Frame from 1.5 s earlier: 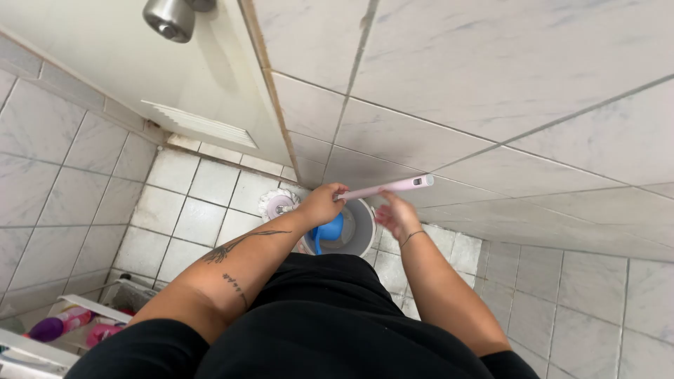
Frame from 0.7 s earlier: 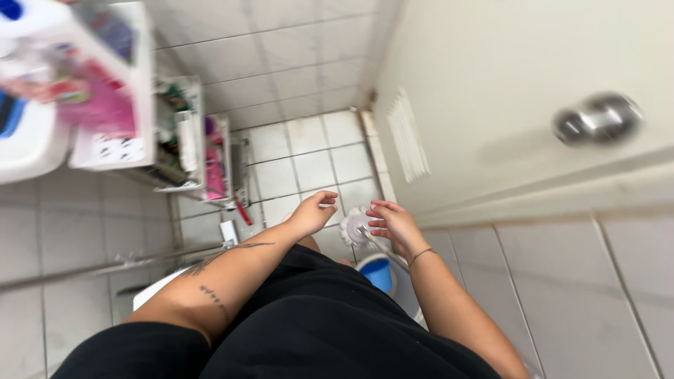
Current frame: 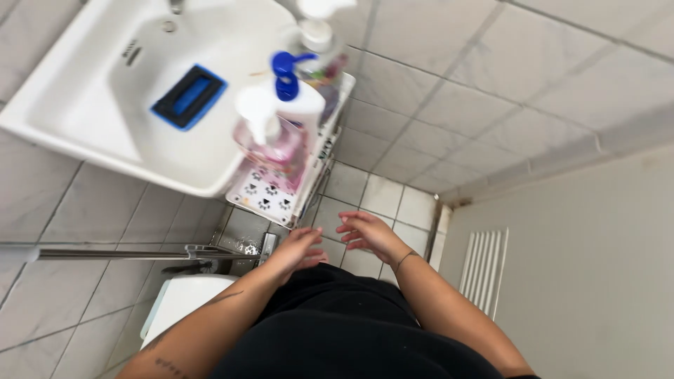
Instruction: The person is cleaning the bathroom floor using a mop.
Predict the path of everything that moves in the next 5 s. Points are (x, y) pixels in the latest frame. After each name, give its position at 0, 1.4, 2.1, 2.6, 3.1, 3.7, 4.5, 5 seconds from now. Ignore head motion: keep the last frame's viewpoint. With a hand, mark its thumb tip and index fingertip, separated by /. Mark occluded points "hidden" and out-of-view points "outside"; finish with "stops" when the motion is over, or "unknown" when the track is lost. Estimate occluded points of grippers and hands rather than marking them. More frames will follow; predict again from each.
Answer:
white tiered rack of toiletries: (295, 163) (314, 170) (350, 167) (417, 159) (461, 163) (479, 161) (456, 162) (456, 162)
left hand: (318, 230)/(313, 229) (278, 224)/(270, 218) (293, 195)/(291, 185) (364, 148)/(365, 143) (413, 137)/(413, 132) (445, 132)/(437, 131) (452, 116)/(421, 125) (408, 208)/(401, 209)
right hand: (347, 220)/(339, 217) (381, 120)/(376, 126) (436, 148)/(426, 154) (516, 154)/(496, 165) (566, 169)/(542, 174) (593, 172)/(566, 177) (548, 206)/(526, 206) (424, 297)/(422, 296)

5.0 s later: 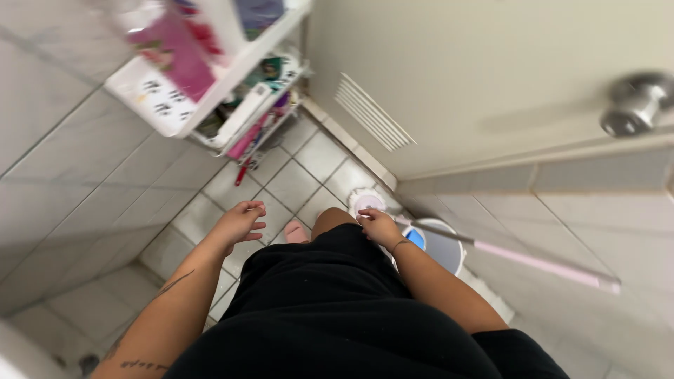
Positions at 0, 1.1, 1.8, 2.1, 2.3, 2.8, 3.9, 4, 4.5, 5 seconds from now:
pink-handled spin mop: (463, 240) (503, 243) (473, 250) (397, 233) (371, 235) (314, 241) (246, 184) (243, 184) (165, 238) (151, 264)
left hand: (261, 206)/(263, 206) (453, 241)/(445, 233) (439, 264)/(432, 256) (393, 271)/(387, 261) (361, 267)/(354, 260) (312, 284)/(308, 277) (271, 245)/(266, 240) (269, 246)/(264, 240) (234, 278)/(232, 274) (217, 311)/(216, 304)
right hand: (359, 217)/(359, 213) (514, 261)/(515, 240) (518, 278)/(515, 273) (441, 253)/(437, 250) (422, 257)/(417, 246) (381, 243)/(370, 229) (303, 150)/(291, 148) (301, 150)/(289, 148) (222, 197)/(211, 197) (199, 224)/(190, 222)

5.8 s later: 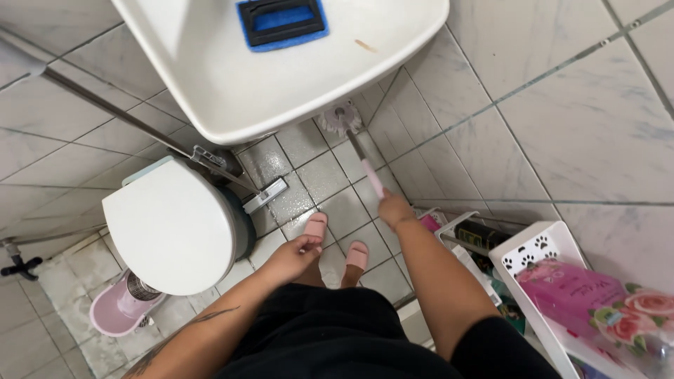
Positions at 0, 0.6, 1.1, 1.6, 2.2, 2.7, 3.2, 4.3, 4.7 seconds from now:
pink-handled spin mop: (362, 158) (374, 195) (364, 160) (367, 183) (378, 207) (361, 158) (380, 217) (356, 170) (367, 201)
left hand: (320, 251)/(319, 243) (321, 252)/(321, 245) (318, 243)/(316, 237) (319, 231)/(322, 224) (306, 243)/(307, 233) (297, 255)/(300, 244) (295, 242)/(301, 230) (276, 232)/(283, 220) (277, 230)/(285, 220)
right hand: (383, 198)/(384, 187) (406, 250)/(407, 236) (385, 201)/(383, 192) (389, 234)/(391, 217) (405, 271)/(406, 252) (381, 204)/(383, 193) (409, 275)/(409, 258) (383, 207)/(381, 194) (400, 249)/(401, 233)

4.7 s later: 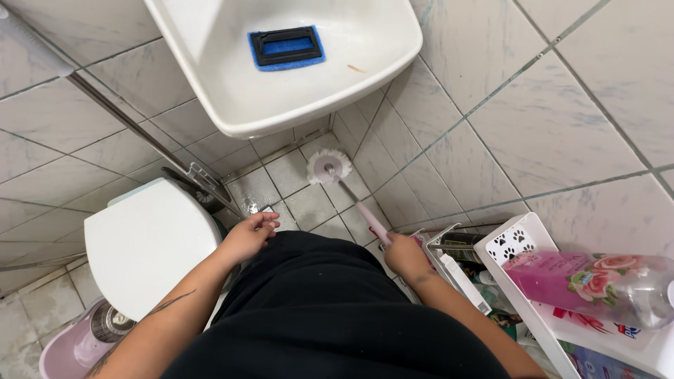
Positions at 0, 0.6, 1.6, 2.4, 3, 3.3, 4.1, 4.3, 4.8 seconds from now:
pink-handled spin mop: (356, 201) (358, 193) (351, 200) (327, 227) (341, 223) (329, 206) (334, 195) (320, 187) (297, 211)
left hand: (271, 225)/(278, 217) (265, 230)/(271, 221) (269, 236)/(278, 226) (275, 270)/(280, 260) (275, 271)/(278, 261) (281, 267)/(284, 260) (274, 267)/(277, 259) (291, 263)/(295, 255) (331, 255)/(337, 241)
right hand: (388, 245)/(389, 232) (392, 224)/(393, 217) (385, 248)/(386, 235) (381, 278)/(373, 266) (393, 275)/(382, 256) (368, 253)/(358, 235) (356, 246)/(359, 248) (338, 239)/(343, 239) (339, 260)/(337, 251)

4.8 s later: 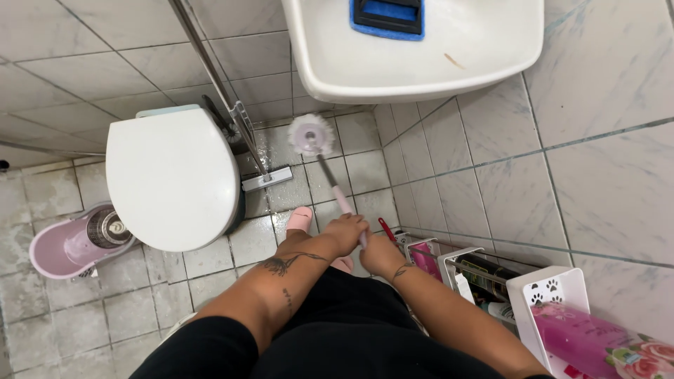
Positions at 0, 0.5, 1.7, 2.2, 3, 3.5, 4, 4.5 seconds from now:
pink-handled spin mop: (335, 187) (312, 198) (331, 191) (247, 108) (343, 184) (420, 282) (451, 305) (477, 262)
grey-handled floor squeegee: (213, 74) (213, 74) (213, 74) (166, 3) (292, 117) (428, 200) (451, 189) (475, 190)
left hand: (356, 242)/(365, 230) (344, 245)/(352, 237) (260, 151)/(250, 138) (213, 7)/outside (316, 125)/(303, 137) (485, 213)/(445, 216) (511, 207)/(482, 207) (545, 208)/(522, 203)
right hand: (365, 250)/(363, 239) (347, 258)/(347, 240) (360, 241)/(362, 220) (236, 114)/(245, 113) (361, 222)/(363, 216) (439, 319)/(438, 312) (460, 335)/(461, 328) (481, 270)/(480, 271)

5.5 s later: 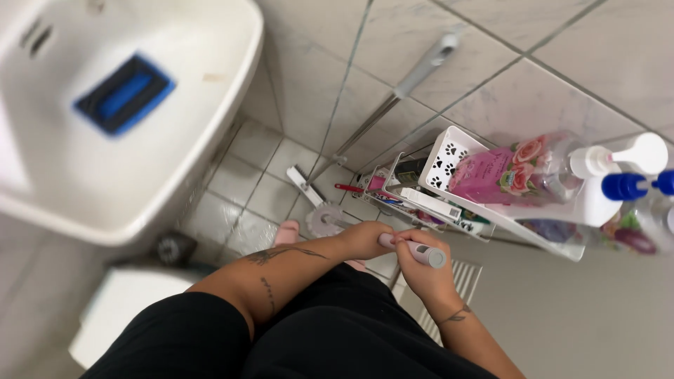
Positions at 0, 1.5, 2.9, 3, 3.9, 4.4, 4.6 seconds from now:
pink-handled spin mop: (381, 239) (447, 280) (418, 244) (410, 242) (342, 243) (305, 227) (318, 238)
left hand: (399, 252)/(397, 244) (410, 251)/(420, 233) (408, 154)/(398, 118) (379, 162)/(379, 140) (326, 261)/(327, 245) (345, 305)/(339, 295) (355, 326)/(348, 314)
right hand: (400, 241)/(396, 239) (478, 291)/(475, 290) (439, 264)/(435, 263) (435, 263)/(430, 260) (419, 274)/(411, 259) (363, 242)/(353, 228) (386, 253)/(373, 239)

